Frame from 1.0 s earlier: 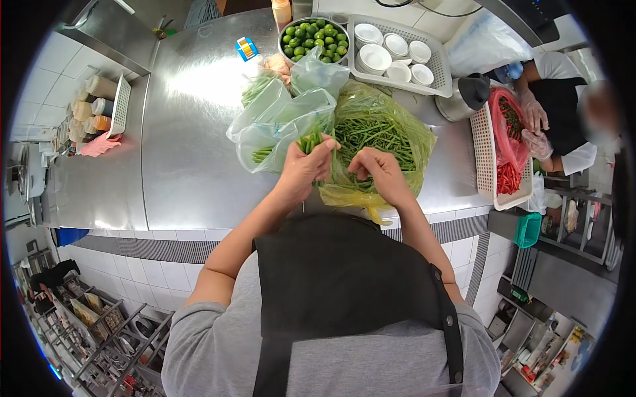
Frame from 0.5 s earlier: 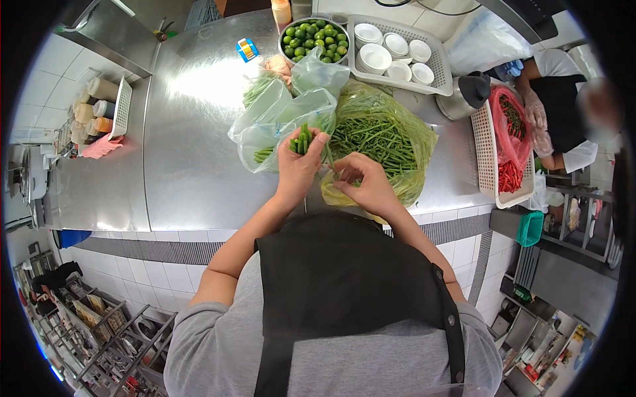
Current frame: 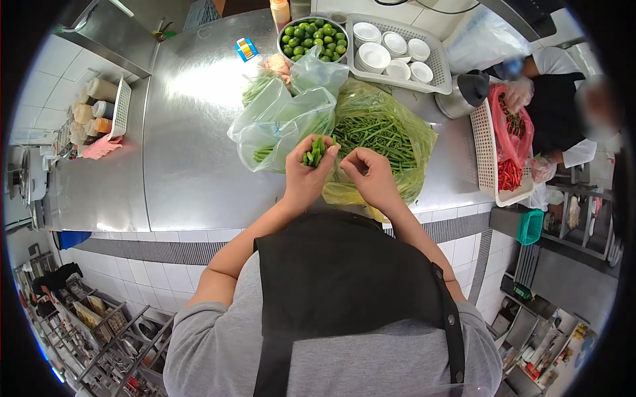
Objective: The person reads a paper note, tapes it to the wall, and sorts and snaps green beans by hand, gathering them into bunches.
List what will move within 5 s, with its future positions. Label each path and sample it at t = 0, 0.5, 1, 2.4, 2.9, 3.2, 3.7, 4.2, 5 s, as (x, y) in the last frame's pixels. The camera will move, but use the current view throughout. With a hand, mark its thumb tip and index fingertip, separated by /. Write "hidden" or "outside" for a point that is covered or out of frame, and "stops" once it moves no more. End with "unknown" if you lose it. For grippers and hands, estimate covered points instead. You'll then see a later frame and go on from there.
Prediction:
bunch of green beans: (314, 154) (318, 160) (338, 178) (312, 149) (305, 148) (321, 161) (327, 164) (325, 163) (336, 162)
left hand: (332, 145)/(330, 147) (328, 138)/(322, 157) (361, 173)/(357, 182) (343, 148)/(335, 150) (331, 138)/(323, 147) (336, 144)/(333, 157) (345, 155)/(350, 154) (345, 153)/(348, 152) (356, 166)/(353, 161)
right hand: (343, 166)/(346, 167) (384, 155)/(387, 157) (386, 172)/(388, 168) (369, 153)/(366, 151) (354, 169)/(353, 164) (377, 165)/(375, 148) (360, 181)/(360, 172) (355, 168)/(357, 167) (361, 154)/(364, 151)

